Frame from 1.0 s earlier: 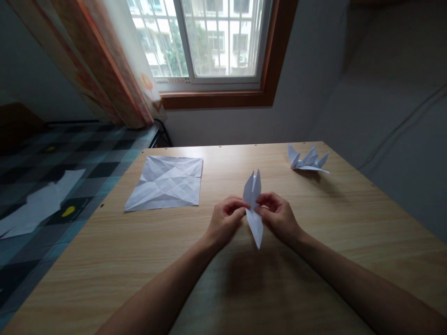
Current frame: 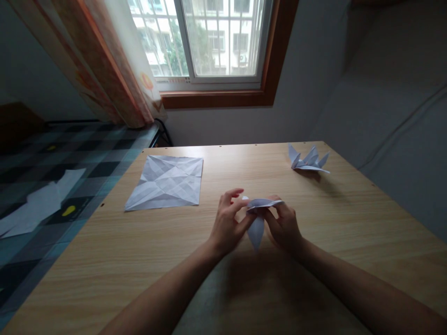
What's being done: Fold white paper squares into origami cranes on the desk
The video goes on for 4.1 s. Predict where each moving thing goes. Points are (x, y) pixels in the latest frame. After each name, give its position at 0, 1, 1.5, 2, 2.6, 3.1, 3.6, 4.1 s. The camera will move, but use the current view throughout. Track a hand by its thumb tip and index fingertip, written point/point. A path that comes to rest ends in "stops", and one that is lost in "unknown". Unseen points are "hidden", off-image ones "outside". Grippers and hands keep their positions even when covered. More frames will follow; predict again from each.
white origami crane / creased paper square: (258, 214) (252, 211) (256, 220) (253, 211) (254, 216) (250, 209) (252, 211) (255, 224)
left hand: (252, 213)/(254, 207) (249, 204)/(247, 209) (263, 223)/(257, 201) (248, 210)/(249, 202) (252, 214)/(239, 214) (250, 209)/(238, 196) (253, 212)/(238, 188) (254, 219)/(249, 211)
right hand: (261, 208)/(260, 209) (257, 207)/(254, 211) (259, 214)/(265, 220) (256, 208)/(261, 204) (256, 209)/(256, 205) (254, 214)/(257, 194) (257, 209)/(256, 194) (254, 214)/(254, 211)

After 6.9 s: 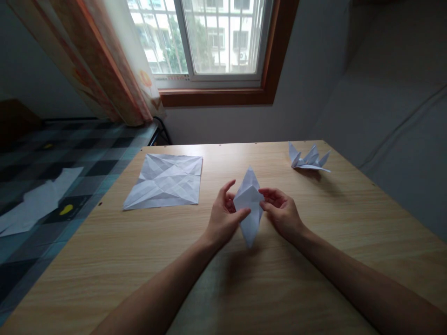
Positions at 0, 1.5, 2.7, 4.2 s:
left hand: (251, 210)/(238, 183) (232, 193)/(225, 188) (257, 219)/(257, 205) (243, 200)/(245, 209)
right hand: (259, 203)/(260, 193) (250, 214)/(245, 208) (274, 206)/(273, 219) (261, 208)/(259, 206)

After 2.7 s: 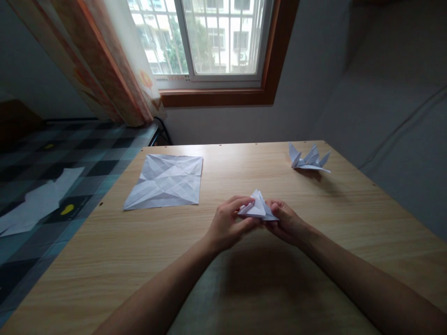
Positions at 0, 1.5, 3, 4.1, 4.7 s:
white origami crane / creased paper square: (257, 207) (250, 207) (261, 193) (255, 188) (262, 203)
left hand: (257, 220)/(257, 205) (243, 201)/(245, 209) (227, 200)/(231, 205) (224, 191)/(218, 186) (254, 224)/(250, 200)
right hand: (274, 207)/(273, 220) (261, 209)/(259, 206) (288, 180)/(290, 186) (284, 179)/(285, 181) (269, 192)/(271, 174)

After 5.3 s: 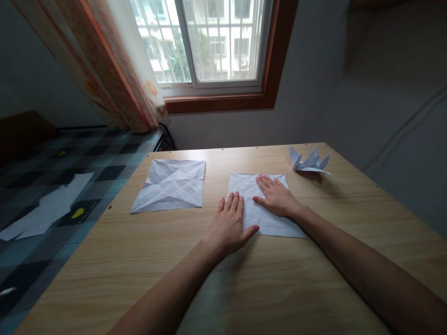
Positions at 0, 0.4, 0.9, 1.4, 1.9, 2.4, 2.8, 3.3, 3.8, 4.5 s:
white origami crane / creased paper square: (264, 206) (264, 204) (263, 203) (261, 199) (259, 199) (209, 182) (169, 183) (172, 186) (174, 185) (175, 185)
white origami crane: (304, 162) (304, 162) (304, 162) (304, 162) (304, 162) (304, 162) (304, 162) (304, 162) (304, 162) (257, 197)
left hand: (258, 226)/(243, 198) (257, 227)/(240, 198) (258, 230)/(250, 202) (243, 204)/(224, 181) (240, 199)/(233, 188) (197, 173)/(188, 163) (152, 171)/(143, 167) (195, 181)/(186, 172) (198, 184)/(189, 173) (253, 209)/(252, 187)
right hand: (254, 198)/(256, 179) (278, 197)/(281, 180) (292, 186)/(298, 179) (283, 199)/(282, 188) (285, 192)/(286, 184) (282, 194)/(283, 185) (282, 194)/(282, 185) (284, 192)/(286, 181) (297, 177)/(308, 164) (258, 202)/(252, 196)

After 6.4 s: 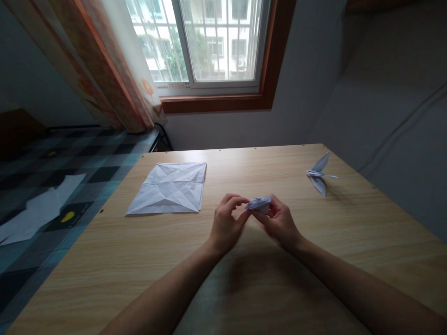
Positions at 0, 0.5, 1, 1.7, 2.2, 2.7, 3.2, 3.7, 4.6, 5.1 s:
white origami crane: (258, 205) (255, 210) (250, 202) (247, 213) (251, 201) (250, 196) (251, 210) (255, 217) (248, 213) (248, 215)
left hand: (250, 210)/(249, 205) (248, 215)/(250, 216) (248, 210)/(242, 205) (241, 200)/(234, 192) (252, 214)/(242, 198) (247, 209)/(254, 215) (251, 213)/(241, 197) (251, 211)/(255, 209) (248, 203)/(244, 214) (248, 202)/(242, 200)
right hand: (253, 211)/(259, 210) (251, 218)/(263, 218) (252, 213)/(262, 206) (252, 220)/(252, 203) (254, 209)/(260, 202) (260, 208)/(256, 209) (254, 212)/(260, 202) (259, 208)/(260, 208) (257, 207)/(257, 215) (257, 208)/(256, 215)

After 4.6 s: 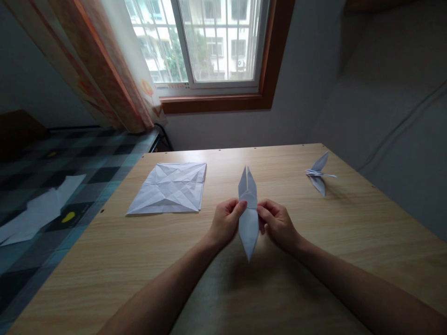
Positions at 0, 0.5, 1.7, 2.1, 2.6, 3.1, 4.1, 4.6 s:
white origami crane: (248, 212) (247, 214) (253, 213) (255, 220) (258, 222) (250, 212) (258, 221) (253, 227)
left hand: (248, 202)/(244, 213) (247, 202)/(241, 200) (251, 210)/(245, 196) (252, 212)/(250, 211) (254, 215)/(241, 216) (251, 209)/(238, 192) (257, 223)/(255, 212) (255, 224)/(256, 214)
right hand: (257, 207)/(256, 214) (256, 207)/(256, 214) (257, 206)/(266, 200) (257, 206)/(257, 204) (256, 206)/(253, 204) (251, 215)/(252, 200) (257, 210)/(256, 207) (255, 214)/(255, 211)

